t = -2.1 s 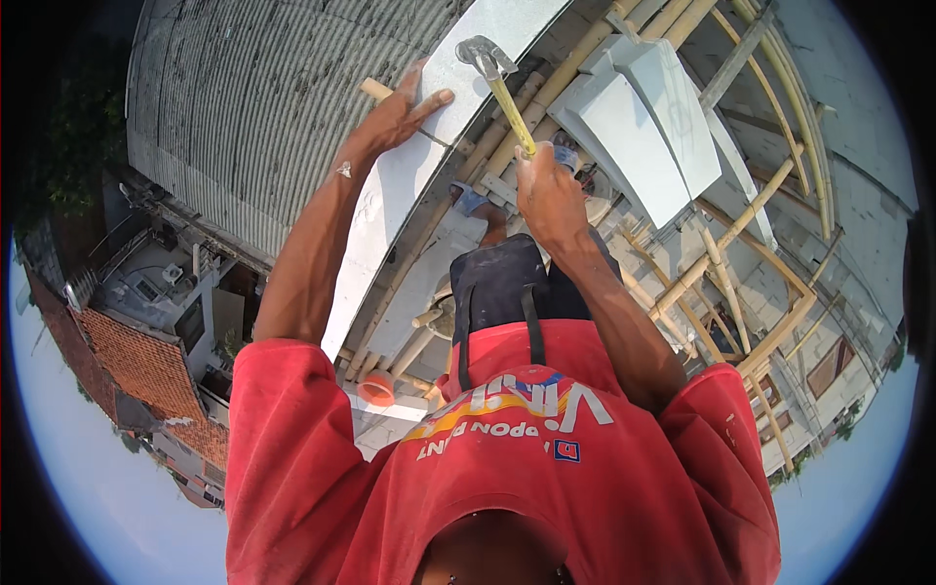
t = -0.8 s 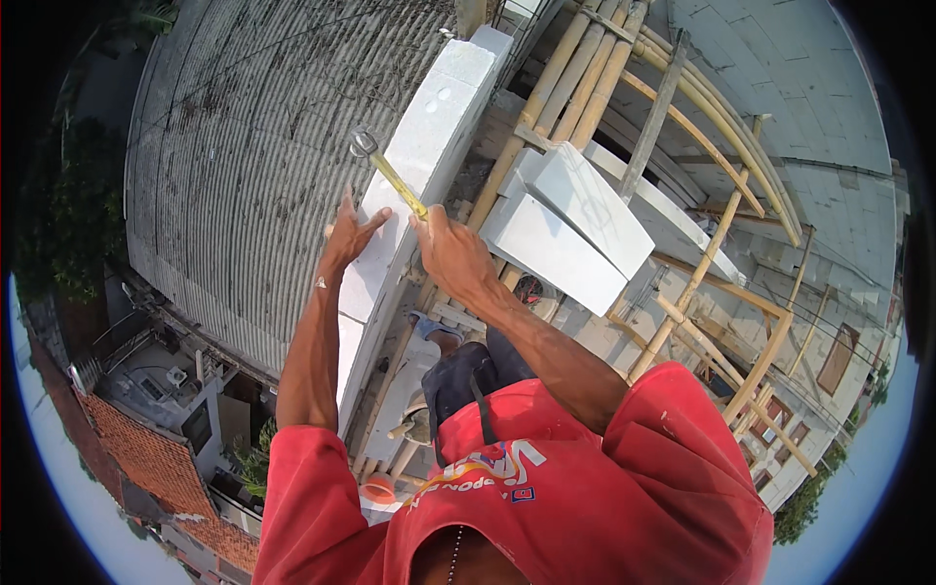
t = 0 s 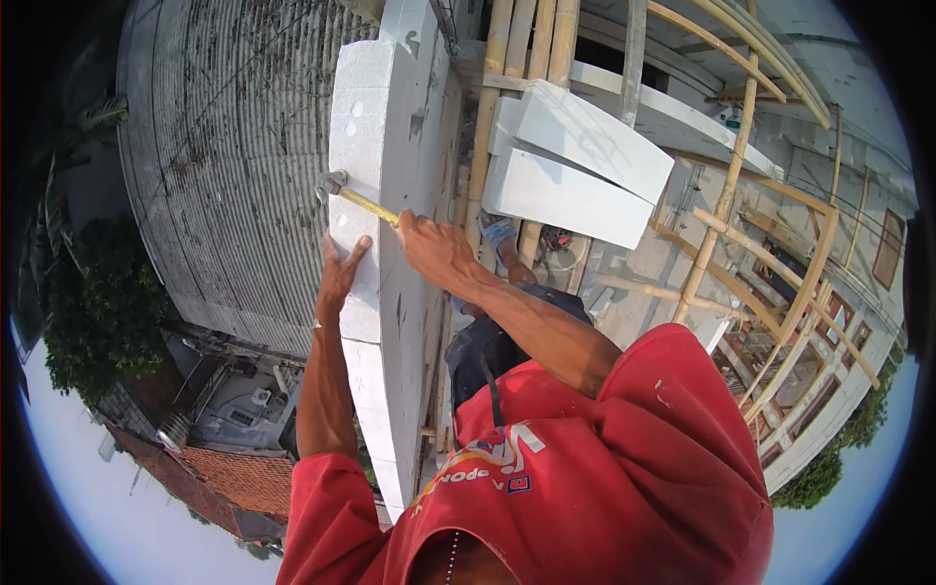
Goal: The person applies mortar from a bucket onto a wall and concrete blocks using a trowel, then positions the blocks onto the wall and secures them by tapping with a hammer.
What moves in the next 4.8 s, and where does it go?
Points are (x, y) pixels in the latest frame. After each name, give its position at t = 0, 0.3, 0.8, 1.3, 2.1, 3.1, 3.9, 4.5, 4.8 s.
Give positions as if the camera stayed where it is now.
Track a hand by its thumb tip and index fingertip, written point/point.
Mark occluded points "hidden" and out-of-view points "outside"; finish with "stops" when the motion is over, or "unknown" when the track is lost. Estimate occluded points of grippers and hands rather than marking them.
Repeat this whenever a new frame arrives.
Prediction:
claw hammer with yellow handle: (363, 202) (386, 192) (559, 203) (498, 124) (378, 170) (570, 183) (561, 192) (559, 199) (559, 199)
left hand: (367, 240)/(341, 229) (366, 241)/(340, 231) (358, 236)/(337, 237) (360, 235)/(346, 238) (362, 235)/(346, 239) (328, 247)/(323, 253) (324, 247)/(321, 256) (338, 238)/(325, 235) (345, 229)/(327, 232)
right hand: (401, 232)/(412, 228) (420, 241)/(439, 248) (574, 237)/(587, 254) (503, 141)/(494, 158) (421, 199)/(438, 195) (561, 191)/(561, 212) (547, 221)/(562, 217) (475, 275)/(475, 272) (434, 305)/(431, 300)

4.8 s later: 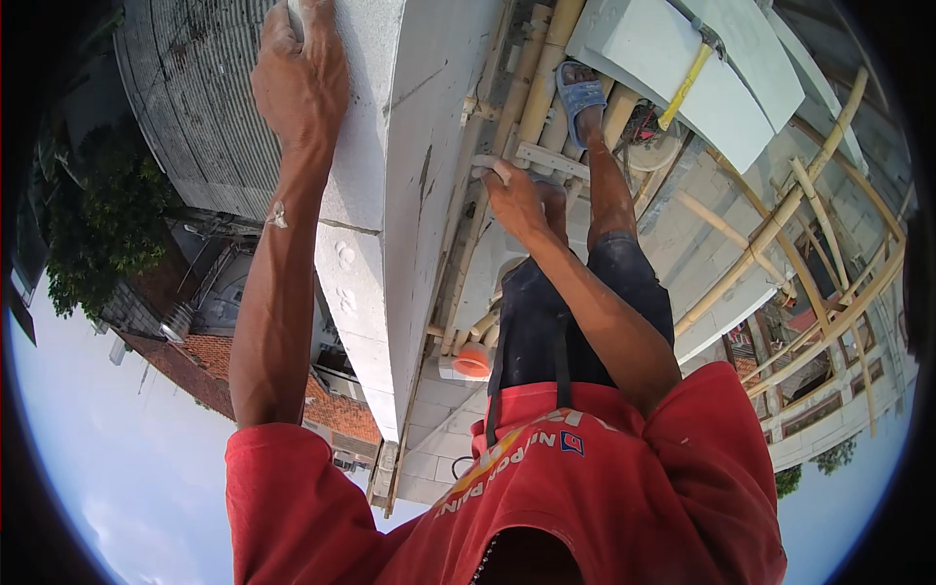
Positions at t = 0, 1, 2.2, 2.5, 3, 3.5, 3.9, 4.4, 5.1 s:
mortar bucket with wire handle: hidden hidden (530, 310) (596, 309) (744, 180) (701, 47) (678, 46) stops
trowel with wooden handle: hidden hidden (610, 324) (610, 324) (610, 324) (610, 324) (610, 324) (656, 77) (705, 101)
left hand: outside/(308, 14) outside (273, 28)/(240, 1) (294, 8)/(253, 8) (320, 2)/(270, 7) outside/(278, 0) stops
right hand: (489, 174)/(484, 167) (639, 293)/(637, 298) (529, 344)/(527, 345) (589, 356)/(589, 365) (732, 272)/(737, 286) (726, 66)/(729, 67) outside (654, 94)/(667, 104) (729, 101)/(743, 133)

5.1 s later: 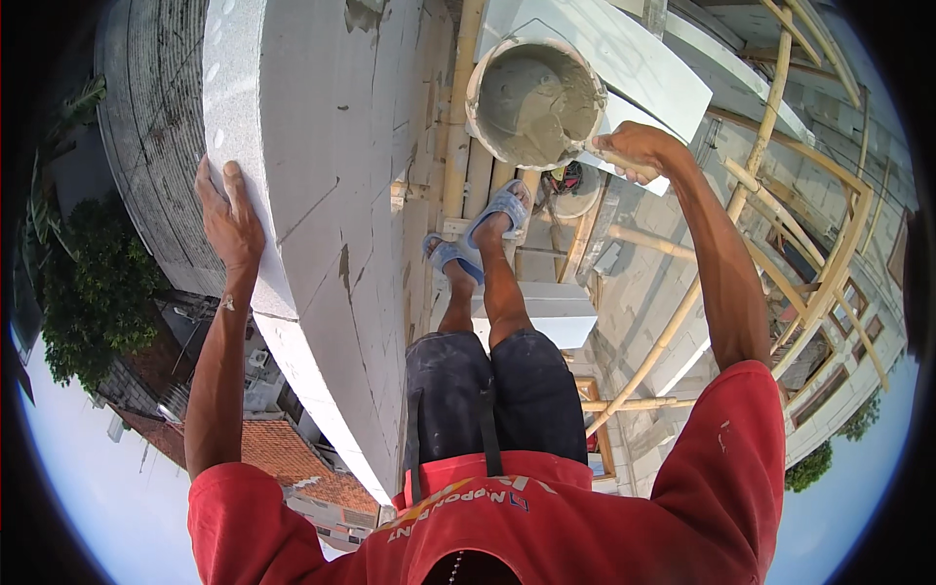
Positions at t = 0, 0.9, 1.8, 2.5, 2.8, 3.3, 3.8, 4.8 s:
trowel with wooden handle: (576, 145) (495, 186) (353, 276) (349, 261) (363, 290) (534, 127) (541, 148) (373, 302)
right hand: (593, 138)/(615, 163) (528, 232)/(513, 238) (364, 314)/(365, 332) (359, 290)/(363, 300) (400, 337)/(406, 324) (561, 145)/(581, 143) (571, 171)/(568, 182) (382, 340)/(393, 327)

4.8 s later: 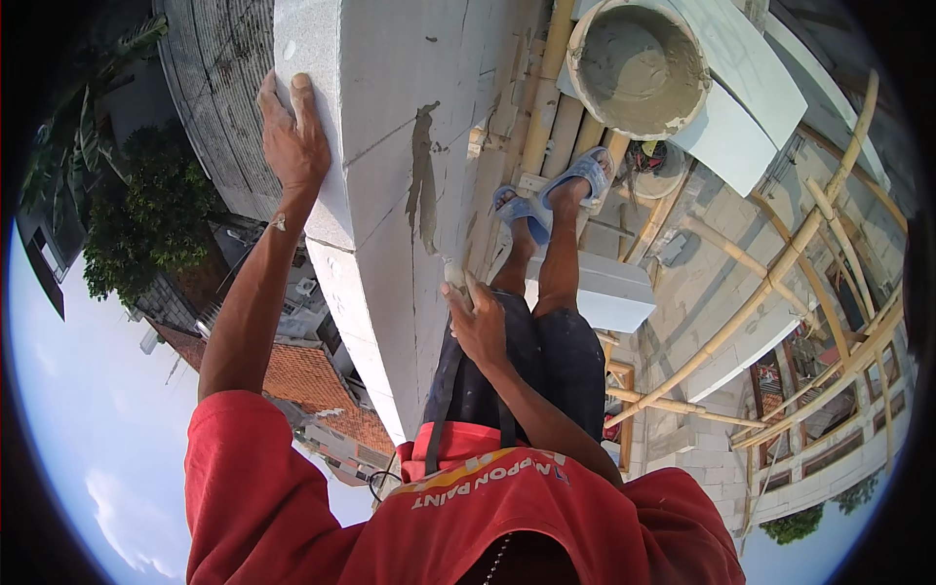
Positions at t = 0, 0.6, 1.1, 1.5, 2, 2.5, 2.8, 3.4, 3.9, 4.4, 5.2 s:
trowel with wooden handle: (436, 246) (404, 205) (411, 258) (415, 255) (517, 249) (650, 105) (628, 93) (621, 129) (411, 185) (426, 108) (687, 89)
right hand: (442, 286)/(456, 274) (417, 265)/(439, 237) (425, 304)/(444, 281) (411, 293)/(427, 286) (552, 307)/(545, 293) (661, 131)/(675, 133) (647, 119)/(658, 116) (646, 183)/(641, 165) (435, 236)/(460, 206) (422, 163)/(448, 139) (722, 112)/(727, 115)

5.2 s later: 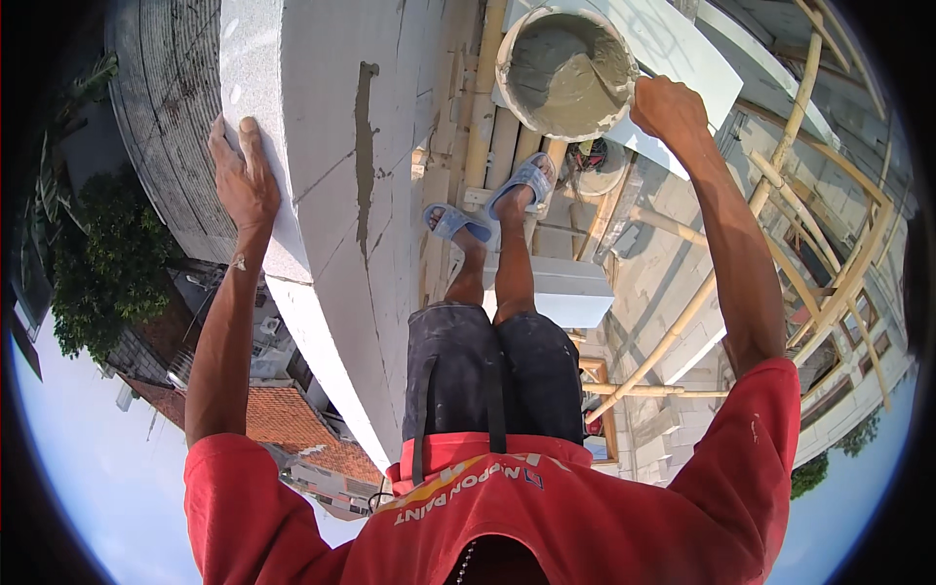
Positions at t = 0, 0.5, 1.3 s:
trowel with wooden handle: (611, 85) (578, 110) (544, 100)
left hand: (249, 123)/(217, 119) (243, 128)/(214, 119) (501, 37)/(499, 42)
right hand: (648, 102)/(653, 104) (606, 131)/(619, 142) (562, 131)/(563, 135)

